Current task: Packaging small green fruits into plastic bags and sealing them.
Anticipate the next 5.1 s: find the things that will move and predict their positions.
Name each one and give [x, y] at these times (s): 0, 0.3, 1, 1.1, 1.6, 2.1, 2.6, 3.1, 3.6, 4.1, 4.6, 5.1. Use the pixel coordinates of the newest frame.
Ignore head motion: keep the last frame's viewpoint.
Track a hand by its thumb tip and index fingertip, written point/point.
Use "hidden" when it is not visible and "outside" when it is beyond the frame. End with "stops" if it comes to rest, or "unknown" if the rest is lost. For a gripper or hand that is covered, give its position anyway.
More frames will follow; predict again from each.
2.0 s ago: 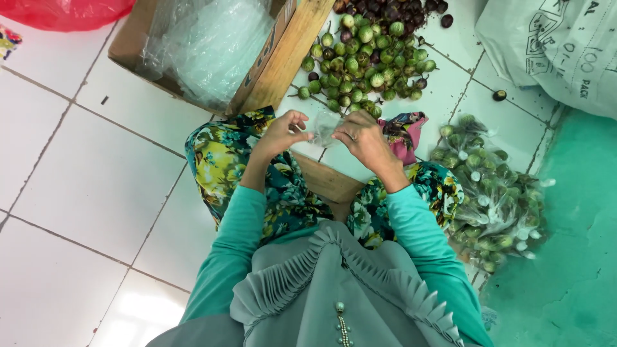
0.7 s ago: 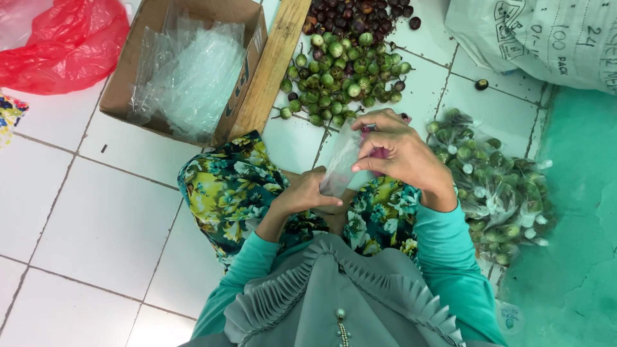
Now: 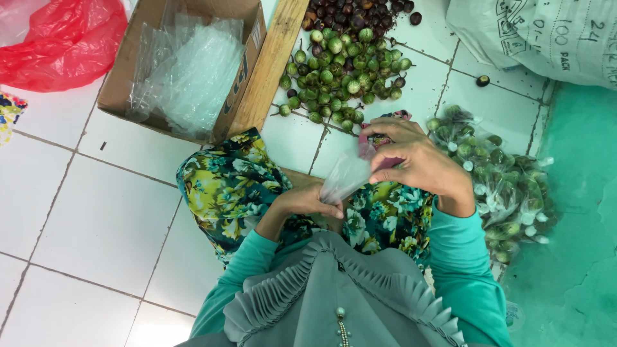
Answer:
left hand: [342, 219]/[340, 214] [346, 216]/[340, 218] [344, 188]/[336, 209] [340, 181]/[335, 204] [335, 179]/[325, 203] [340, 190]/[329, 207] [329, 187]/[325, 206] [333, 169]/[334, 207] [342, 176]/[332, 202] [339, 179]/[333, 192] [338, 178]/[334, 195] [334, 174]/[336, 195]
right hand: [370, 184]/[375, 173] [368, 181]/[371, 176] [365, 147]/[364, 144] [370, 152]/[369, 113] [387, 133]/[392, 111] [390, 129]/[389, 129] [382, 150]/[383, 143] [360, 149]/[361, 159] [348, 161]/[349, 160] [337, 169]/[342, 173] [379, 146]/[376, 147] [343, 170]/[343, 168]

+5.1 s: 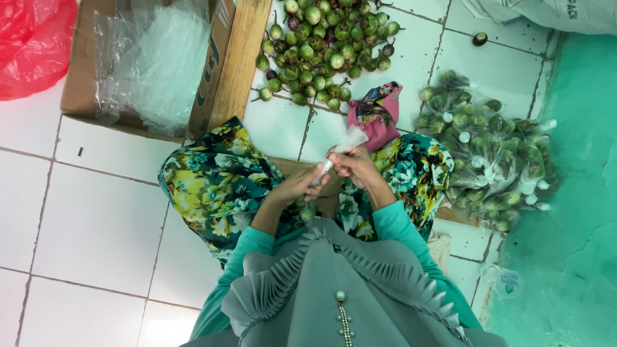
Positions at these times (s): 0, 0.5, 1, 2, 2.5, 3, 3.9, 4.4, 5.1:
left hand: [321, 162]/[326, 184] [328, 170]/[333, 174] [325, 165]/[327, 181] [335, 187]/[334, 178] [331, 167]/[332, 184] [331, 167]/[336, 170] [322, 159]/[323, 136] [306, 146]/[313, 142] [319, 153]/[313, 152]
right hand: [331, 156]/[331, 154] [355, 134]/[355, 138] [349, 153]/[340, 139] [343, 181]/[348, 179] [346, 176]/[335, 168] [366, 154]/[364, 153] [324, 145]/[323, 148] [311, 153]/[310, 156] [322, 151]/[325, 154]

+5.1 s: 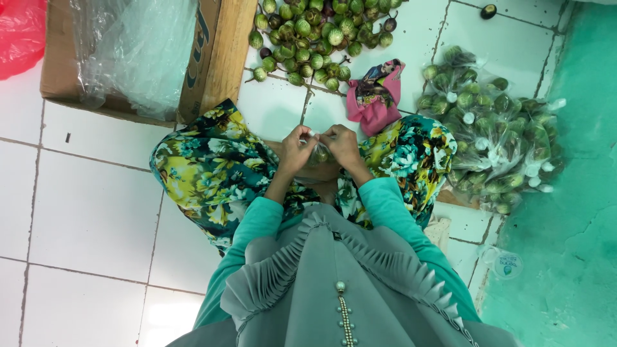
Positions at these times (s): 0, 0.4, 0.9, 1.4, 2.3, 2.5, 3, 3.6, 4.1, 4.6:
clear plastic bag of green fruits: [319, 151] [315, 148] [318, 150] [321, 145] [506, 97] [517, 107] [473, 99] hidden hidden hidden
pink patterned cloth: [374, 97] [374, 97] [374, 97] [374, 97] [374, 97] [374, 97] [374, 97] [394, 109] [387, 117] [381, 129]
left hand: [317, 135]/[311, 135] [310, 137]/[307, 132] [311, 139]/[313, 134] [314, 135]/[312, 123] [481, 103]/[505, 87] [488, 108]/[503, 94] [454, 113]/[458, 97] [392, 112]/[394, 115] [388, 98]/[383, 98] [336, 102]/[340, 90]
right hand: [320, 133]/[324, 136] [318, 139]/[316, 113] [315, 140]/[317, 133] [318, 133]/[318, 128] [520, 98]/[523, 91] [540, 104]/[540, 100] [489, 99]/[484, 95] [419, 97]/[421, 83] [396, 93]/[394, 108] [369, 103]/[367, 95]

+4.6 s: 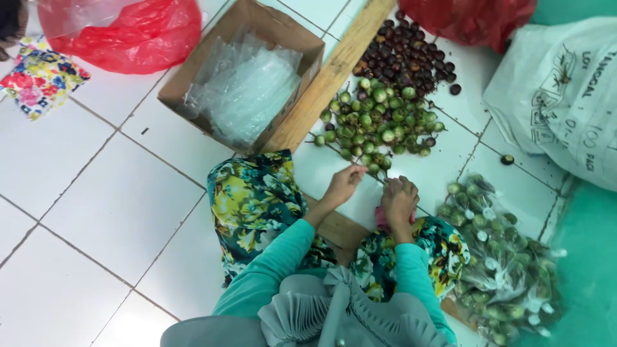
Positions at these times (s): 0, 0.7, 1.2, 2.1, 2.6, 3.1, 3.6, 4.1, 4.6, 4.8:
pink patterned cloth: [389, 214] [381, 190] [381, 190] [381, 190] [376, 199] [397, 194] [420, 185] [400, 178] [416, 192] [445, 195]
small round green fruit: hidden hidden hidden hidden hidden hidden [390, 97] [392, 134] [394, 179] [391, 179]
left hand: [361, 177]/[367, 168] [242, 112]/[236, 100] [242, 106]/[239, 102] [291, 129]/[294, 124] [363, 126]/[370, 125] [375, 94]/[374, 83] [392, 102]/[391, 90] [395, 171]/[393, 167] [394, 178]/[399, 170] [393, 180]/[395, 171]
right hand: [386, 189]/[386, 182] [255, 99]/[252, 93] [259, 80]/[257, 82] [315, 150]/[318, 150] [382, 204]/[384, 194] [413, 184]/[407, 179] [436, 182]/[430, 175] [400, 177]/[410, 166] [437, 180]/[431, 176] [471, 190]/[459, 175]

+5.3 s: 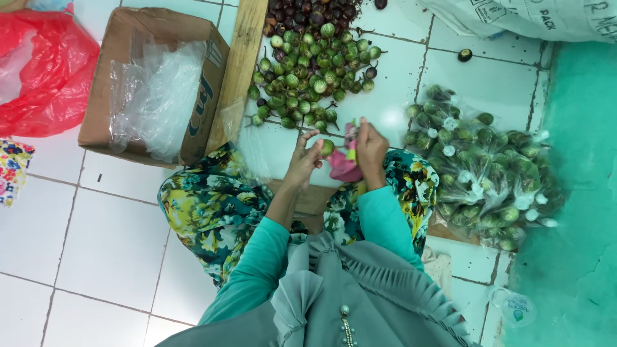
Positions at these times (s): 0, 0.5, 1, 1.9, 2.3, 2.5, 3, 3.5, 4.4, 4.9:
pink patterned cloth: [346, 160] [326, 173] [365, 143] [365, 143] [365, 143] [365, 143] [365, 143] [365, 143] [365, 143] [361, 149]
clear plastic bag: [253, 145] [253, 145] [253, 145] [243, 147] [276, 159] [291, 173] [298, 182] [301, 175] [299, 168] [320, 168]
small round green fruit: [326, 147] [321, 151] [301, 154] [315, 151] [311, 170] [306, 168] [309, 168] [303, 168] stops
left hand: [320, 139]/[318, 133] [314, 143]/[315, 138] [289, 146]/[293, 145] [255, 182]/[258, 189] [297, 166]/[290, 172] [298, 171]/[297, 174] [295, 170]/[294, 176] [293, 164]/[290, 169] [281, 167]/[271, 176] [302, 121]/[296, 131]
right hand: [358, 122]/[356, 139] [322, 134]/[329, 144] [324, 138]/[321, 132] [321, 144]/[321, 148] [312, 154]/[311, 161] [310, 153]/[306, 157] [315, 153]/[314, 156] [301, 165]/[308, 165] [318, 150]/[311, 145] [360, 145]/[361, 133]

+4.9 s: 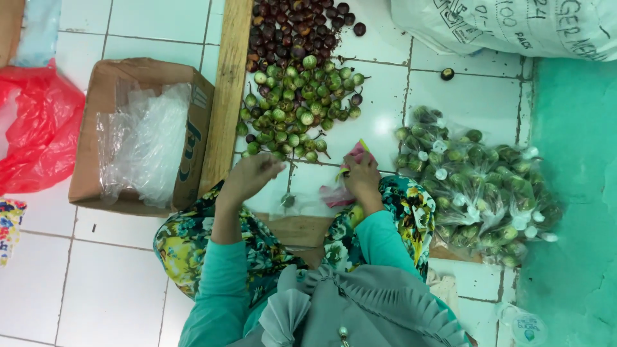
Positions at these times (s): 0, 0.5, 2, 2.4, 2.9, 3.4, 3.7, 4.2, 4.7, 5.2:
pink patterned cloth: [347, 178] [342, 173] [345, 167] [373, 170] [365, 154] [357, 158] stops
small round green fruit: hidden hidden hidden [345, 178] [323, 176] [364, 147] [359, 152] [306, 184] [310, 182] [292, 192]
left hand: [282, 166]/[277, 175] [328, 85]/[330, 73] [345, 175]/[336, 172] [356, 193]/[351, 172] [328, 185]/[319, 157] [352, 205]/[359, 195] [340, 193]/[339, 188] [297, 197]/[296, 193] [284, 200]/[284, 198] [283, 205]/[282, 203]
right hand: [345, 175]/[346, 161] [342, 165]/[336, 163] [337, 165]/[348, 143] [378, 149]/[378, 135] [344, 158]/[339, 153] [382, 147]/[378, 151] [376, 149]/[373, 154] [312, 178]/[316, 178] [318, 164]/[316, 171] [287, 182]/[298, 183]

